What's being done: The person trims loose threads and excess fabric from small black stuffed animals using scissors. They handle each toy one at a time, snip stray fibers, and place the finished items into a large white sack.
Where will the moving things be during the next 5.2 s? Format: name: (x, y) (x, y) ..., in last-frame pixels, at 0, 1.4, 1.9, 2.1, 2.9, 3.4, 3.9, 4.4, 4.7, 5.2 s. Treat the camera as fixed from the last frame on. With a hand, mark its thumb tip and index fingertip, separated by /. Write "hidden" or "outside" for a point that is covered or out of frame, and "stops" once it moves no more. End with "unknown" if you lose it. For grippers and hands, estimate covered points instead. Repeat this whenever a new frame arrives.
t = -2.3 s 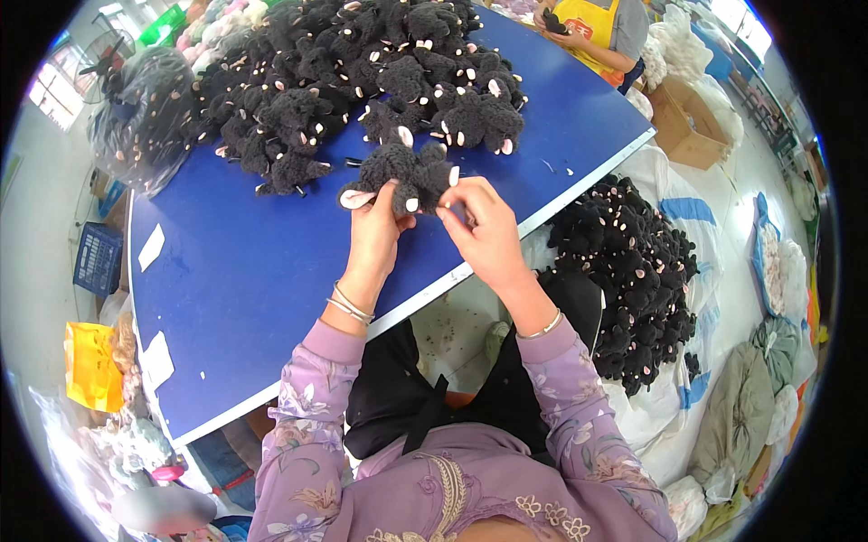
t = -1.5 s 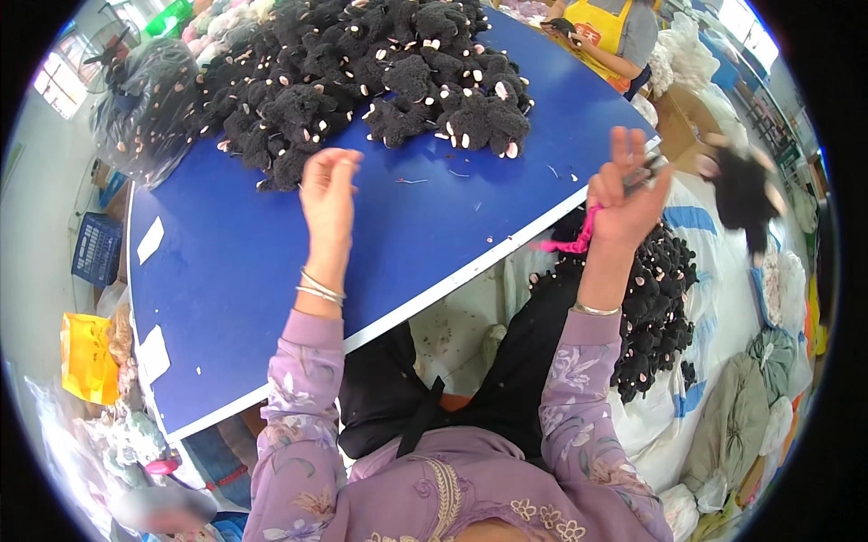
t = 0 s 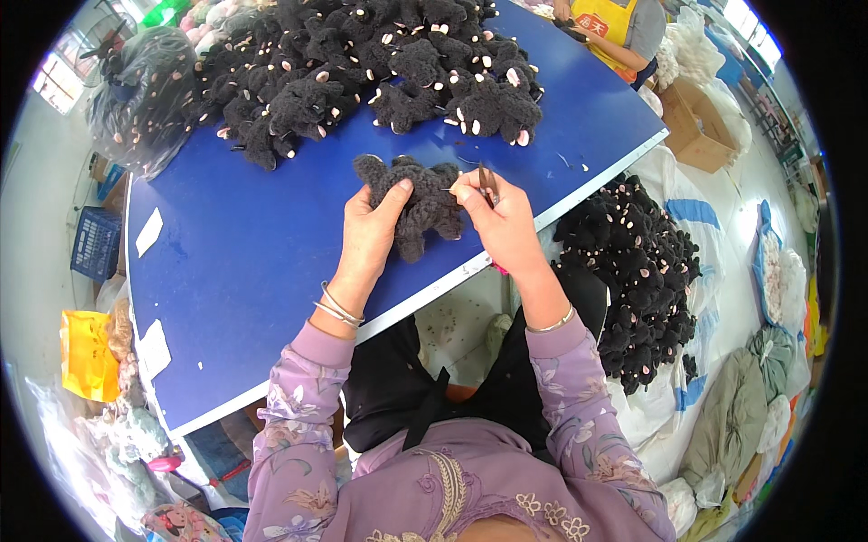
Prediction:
black plush lamb toy: (414, 201) (416, 205) (424, 211) (417, 208) (446, 210) (460, 235) (466, 251) (396, 180) stops
thread snips with pink cord: (488, 187) (449, 198) (469, 195) (568, 166) (507, 173) (514, 179) (506, 182) (469, 209) stops
left hand: (404, 183)/(409, 181) (408, 184)/(413, 183) (407, 183)/(414, 184) (389, 176)/(404, 174) (450, 216)/(446, 193) (464, 249)/(470, 229) (472, 274)/(480, 256) (416, 191)/(416, 187) stops
right hand: (459, 188)/(458, 192) (445, 205)/(462, 205) (467, 185)/(474, 190) (538, 156)/(536, 168) (483, 176)/(477, 183) (491, 184)/(485, 188) (475, 181)/(486, 195) (441, 211)/(452, 196) (439, 218)/(442, 198) (442, 220)/(449, 196)

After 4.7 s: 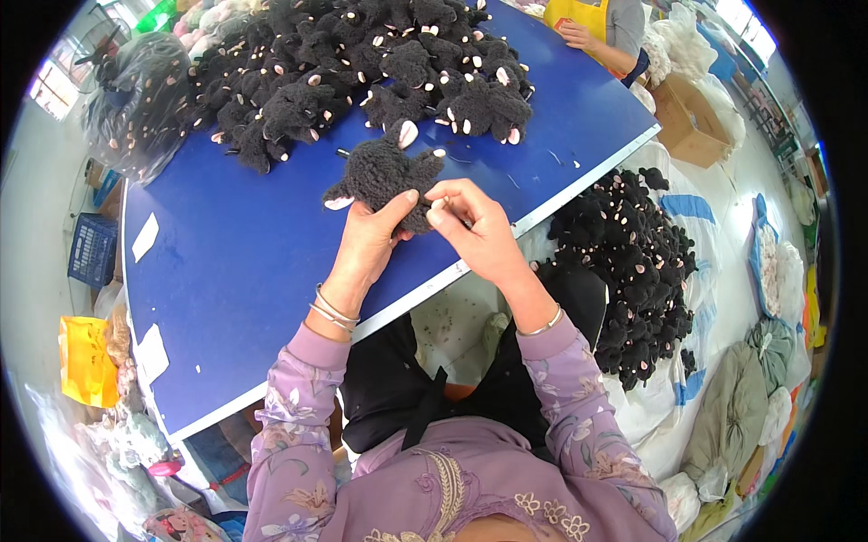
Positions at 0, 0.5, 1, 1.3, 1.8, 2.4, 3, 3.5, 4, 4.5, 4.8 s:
black plush lamb toy: (387, 179) (388, 182) (391, 185) (387, 184) (377, 183) (376, 190) (384, 185) (372, 183) (360, 184) (377, 187) (415, 202)
thread snips with pink cord: (458, 213) (455, 213) (460, 210) (463, 207) (463, 199) (454, 202) (449, 220) (457, 214) (473, 205) (464, 204) (472, 202)
left hand: (410, 192)/(411, 187) (410, 195)/(410, 190) (423, 209)/(422, 199) (415, 198)/(411, 192) (409, 190)/(407, 190) (415, 196)/(409, 202) (420, 200)/(417, 208) (407, 187)/(404, 191) (389, 180)/(396, 186) (388, 178)/(409, 189) (412, 194)/(430, 214)
right hand: (429, 218)/(432, 197) (433, 219)/(439, 195) (435, 209)/(447, 201) (434, 208)/(450, 205) (436, 197)/(450, 199) (431, 211)/(431, 213) (420, 231)/(428, 221) (429, 217)/(449, 220) (434, 211)/(451, 211) (428, 215)/(438, 187) (441, 207)/(438, 193)

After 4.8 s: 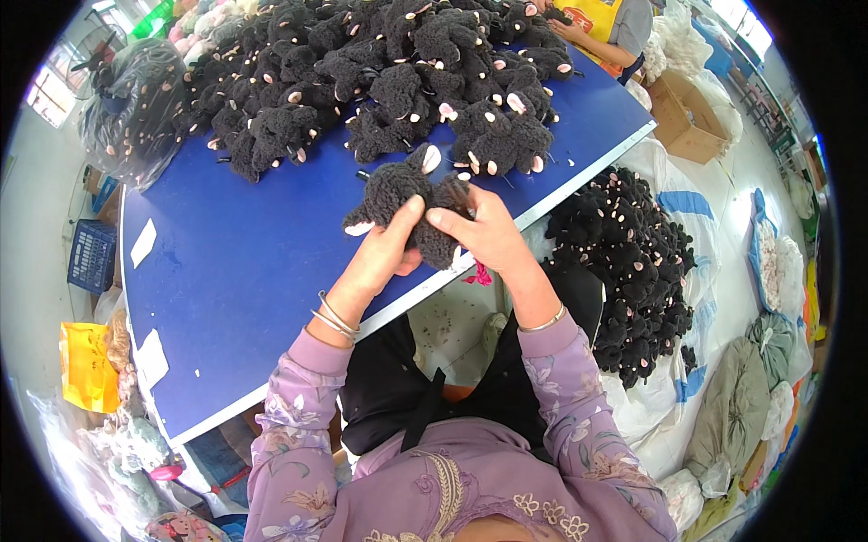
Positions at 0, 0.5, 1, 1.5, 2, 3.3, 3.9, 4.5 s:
black plush lamb toy: (411, 203) (433, 175) (755, 180) hidden hidden hidden hidden hidden
black plush lamb toy: (505, 144) (505, 144) (505, 144) (444, 168) (417, 192) (432, 211) (396, 193) (410, 193)
thread snips with pink cord: (468, 203) (482, 178) (567, 116) (529, 138) (482, 166) (465, 161) (456, 164) (462, 154)
left hand: (407, 195)/(426, 215) (408, 196)/(411, 188) (392, 183)/(407, 183) (423, 206)/(402, 168) (423, 217)/(420, 200) (409, 197)/(407, 177) (370, 181)/(376, 172) (377, 183)/(377, 158)
right hand: (436, 208)/(434, 194) (458, 186)/(457, 185) (535, 105)/(551, 96) (458, 179)/(460, 153) (478, 139)/(452, 152) (440, 179)/(436, 176) (425, 174)/(428, 177) (436, 166)/(433, 178)

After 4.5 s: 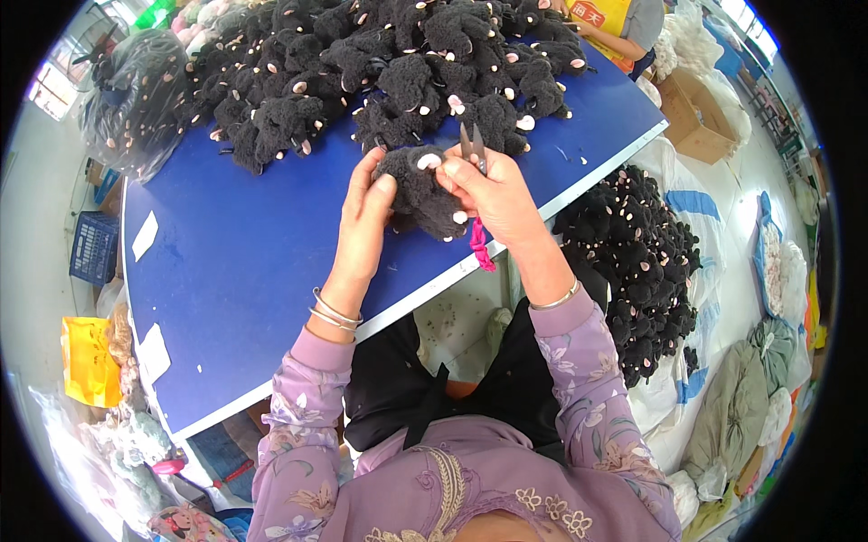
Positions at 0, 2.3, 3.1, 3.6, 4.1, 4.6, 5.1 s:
black plush lamb toy: (420, 191) (411, 229) (388, 222) (381, 218) (380, 217) (378, 214) (382, 221)
thread snips with pink cord: (473, 149) (458, 183) (430, 219) (424, 217) (427, 210) (442, 211) (421, 222)
left hand: (385, 177)/(384, 151) (391, 182)/(395, 196) (356, 170)/(365, 183) (344, 169)/(353, 182) (334, 172)/(357, 173) (333, 169)/(352, 174) (344, 170)/(365, 175)
right hand: (447, 162)/(443, 174) (421, 191)/(432, 188) (412, 228)/(414, 215) (402, 230)/(412, 228) (399, 220)/(408, 223) (418, 216)/(437, 222) (412, 234)/(431, 226)

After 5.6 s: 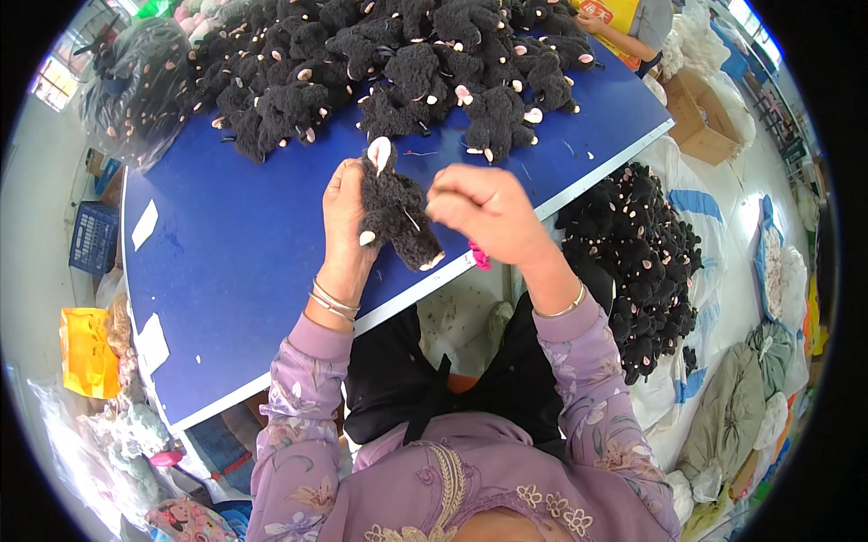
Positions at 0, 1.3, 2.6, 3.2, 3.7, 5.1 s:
black plush lamb toy: (393, 209) (431, 161) (442, 151) (434, 155) (396, 172) (364, 160)
thread snips with pink cord: (457, 198) (496, 144) (498, 145) (490, 144) (458, 158) (448, 181)
left hand: (358, 158)/(371, 168) (383, 162)/(404, 146) (405, 173)/(399, 167) (412, 172)/(417, 179) (404, 164)/(421, 165) (375, 160)/(383, 156)
right hand: (429, 205)/(433, 210) (458, 142)/(457, 137) (464, 157)/(475, 159) (460, 151)/(460, 156) (427, 171)/(425, 167) (415, 186)/(430, 181)

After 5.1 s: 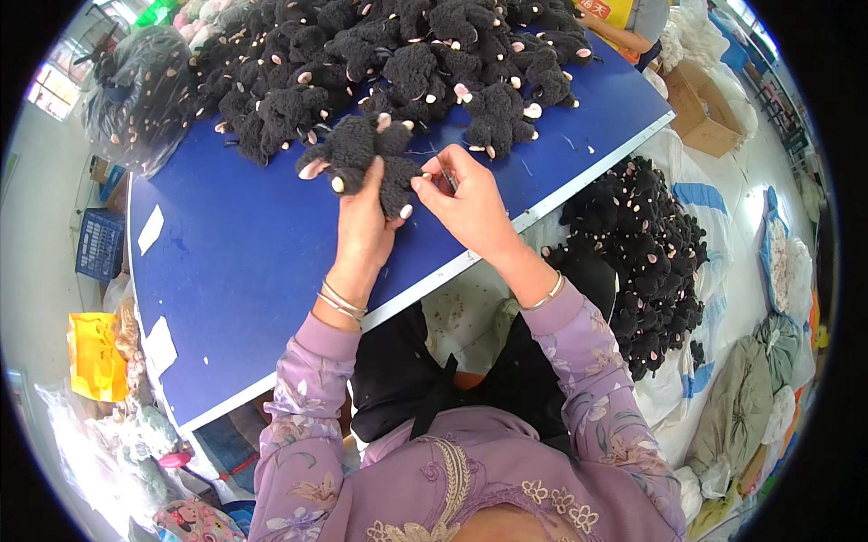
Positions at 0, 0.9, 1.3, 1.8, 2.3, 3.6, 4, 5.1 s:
black plush lamb toy: (366, 160) (349, 156) (456, 148) (692, 250) hidden hidden hidden hidden
black plush lamb toy: (496, 119) (496, 119) (493, 117) (490, 116) (394, 167) (444, 198) (429, 176) (424, 203)
thread snips with pink cord: (449, 179) (457, 159) (487, 145) (512, 133) (464, 173) (487, 133) (493, 139) (475, 151)
left hand: (376, 159)/(385, 156) (358, 159)/(373, 153) (444, 211)/(448, 210) (424, 184)/(430, 191) (404, 171)/(408, 162) (435, 199)/(442, 190) (403, 168)/(410, 161) (423, 192)/(416, 176)
right hand: (416, 185)/(431, 179) (422, 160)/(430, 167) (494, 134)/(480, 126) (499, 137)/(511, 128) (442, 187)/(445, 182) (460, 137)/(465, 156) (463, 143)/(464, 157) (451, 154)/(452, 162)

